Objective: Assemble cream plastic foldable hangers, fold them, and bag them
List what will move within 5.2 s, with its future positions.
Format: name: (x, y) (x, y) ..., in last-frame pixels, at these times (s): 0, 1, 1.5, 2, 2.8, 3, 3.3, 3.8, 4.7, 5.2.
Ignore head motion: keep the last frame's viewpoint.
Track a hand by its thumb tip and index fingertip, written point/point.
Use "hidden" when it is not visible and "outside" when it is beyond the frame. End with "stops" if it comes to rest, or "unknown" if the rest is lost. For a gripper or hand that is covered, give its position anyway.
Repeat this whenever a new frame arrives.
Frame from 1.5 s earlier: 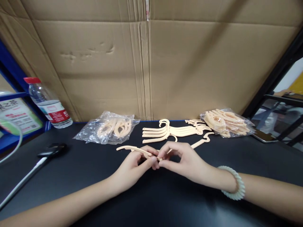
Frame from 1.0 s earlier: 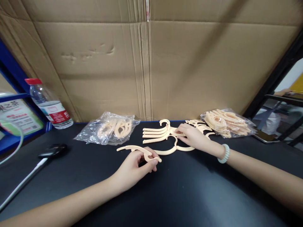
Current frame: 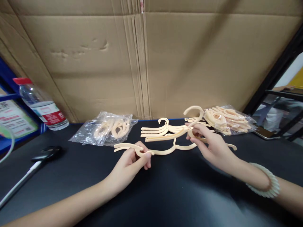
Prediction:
cream hanger end piece: (134, 148) (135, 143) (138, 144) (139, 144) (139, 143) (139, 143) (139, 143) (133, 144) (130, 160) (130, 158)
cream hanger body with hook: (190, 127) (194, 142) (192, 143) (193, 143) (192, 144) (192, 145) (192, 149) (189, 149) (179, 156) (179, 151)
left hand: (154, 151)/(149, 162) (151, 152)/(147, 154) (151, 155)/(147, 156) (149, 153)/(146, 155) (148, 152)/(145, 155) (149, 154)/(146, 155) (150, 153)/(146, 155) (150, 152)/(140, 155) (165, 204)/(168, 207) (161, 195)/(169, 188)
right hand: (192, 137)/(187, 130) (197, 144)/(192, 141) (196, 146)/(192, 142) (196, 145)/(192, 143) (196, 146)/(191, 143) (196, 147)/(191, 144) (196, 151)/(191, 150) (193, 154)/(188, 151) (185, 155)/(184, 156) (187, 155)/(183, 152)

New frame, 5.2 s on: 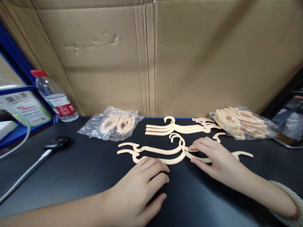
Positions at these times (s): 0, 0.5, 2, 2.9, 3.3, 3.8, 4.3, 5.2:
cream hanger end piece: (134, 154) (133, 153) (137, 146) stops
cream hanger body with hook: (185, 153) (185, 147) (186, 143) stops
cream hanger end piece: hidden hidden hidden hidden (202, 120) (199, 118) (198, 115) (145, 151)
left hand: (163, 197)/(172, 190) (163, 193)/(171, 179) (162, 188)/(172, 171) (160, 188)/(172, 172) (161, 187)/(172, 173) (160, 189)/(172, 173) (160, 190)/(172, 175) (155, 156)/(158, 166)
right hand: (193, 157)/(189, 153) (194, 150)/(189, 149) (195, 147)/(190, 147) (197, 143)/(193, 142) (208, 117)/(204, 119) (197, 120)/(201, 121) (197, 109)/(196, 112) (183, 126)/(179, 127)

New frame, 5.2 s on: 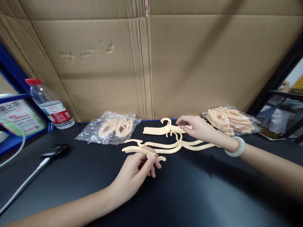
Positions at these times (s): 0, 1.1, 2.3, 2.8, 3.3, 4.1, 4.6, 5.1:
cream hanger end piece: (146, 152) (135, 148) (140, 143) (140, 142) (139, 144) (141, 133) (132, 163) (138, 154)
cream hanger body with hook: (170, 129) (189, 119) (203, 140) (199, 146) (199, 150) (202, 123) (182, 153) (184, 145)
left hand: (155, 156)/(158, 165) (154, 152)/(153, 155) (155, 151)/(151, 155) (155, 151)/(149, 154) (155, 153)/(148, 154) (163, 170)/(160, 176) (162, 195)/(169, 199) (162, 189)/(173, 180)
right hand: (179, 127)/(175, 128) (197, 129)/(192, 127) (204, 143)/(201, 146) (203, 145)/(197, 147) (202, 149)/(197, 150) (207, 136)/(204, 134) (192, 155)/(191, 155) (195, 149)/(195, 151)

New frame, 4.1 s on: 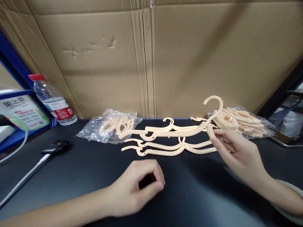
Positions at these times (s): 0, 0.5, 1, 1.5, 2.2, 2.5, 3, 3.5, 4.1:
cream hanger end piece: (141, 133) (130, 165) (136, 156) (137, 152) stops
cream hanger body with hook: (207, 125) (184, 156) (186, 148) (187, 146) (185, 145) stops
left hand: (163, 175)/(159, 182) (161, 203)/(168, 207) (160, 195)/(173, 186) (159, 195)/(173, 179) (160, 194)/(174, 178) (160, 193)/(174, 180) stops
right hand: (213, 139)/(209, 137) (195, 159)/(194, 159) (198, 152)/(199, 154) (194, 157)/(190, 141) (199, 152)/(187, 142) (198, 152)/(187, 141) (198, 160)/(187, 157) (196, 162)/(188, 163) (199, 157)/(192, 158)

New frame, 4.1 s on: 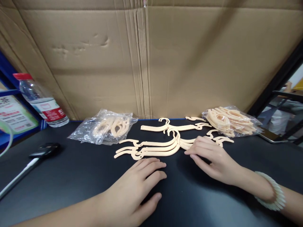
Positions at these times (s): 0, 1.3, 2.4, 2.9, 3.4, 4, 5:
cream hanger end piece: (194, 119) (191, 114) (137, 150) (137, 148) (135, 146) (135, 145) (138, 138)
cream hanger body with hook: (169, 127) (169, 127) (168, 127) (168, 117) (204, 109) (199, 138) (198, 138)
left hand: (157, 195)/(168, 181) (155, 197)/(170, 184) (152, 156)/(144, 163) (152, 155)/(144, 159) (150, 154)/(147, 157) (146, 152)/(144, 156) (147, 152)/(145, 152)
right hand: (193, 155)/(186, 157) (189, 113)/(185, 116) (180, 127)/(174, 126) (183, 124)/(184, 125) (208, 119)/(203, 118) (208, 138)/(205, 140) (207, 141)/(204, 142)

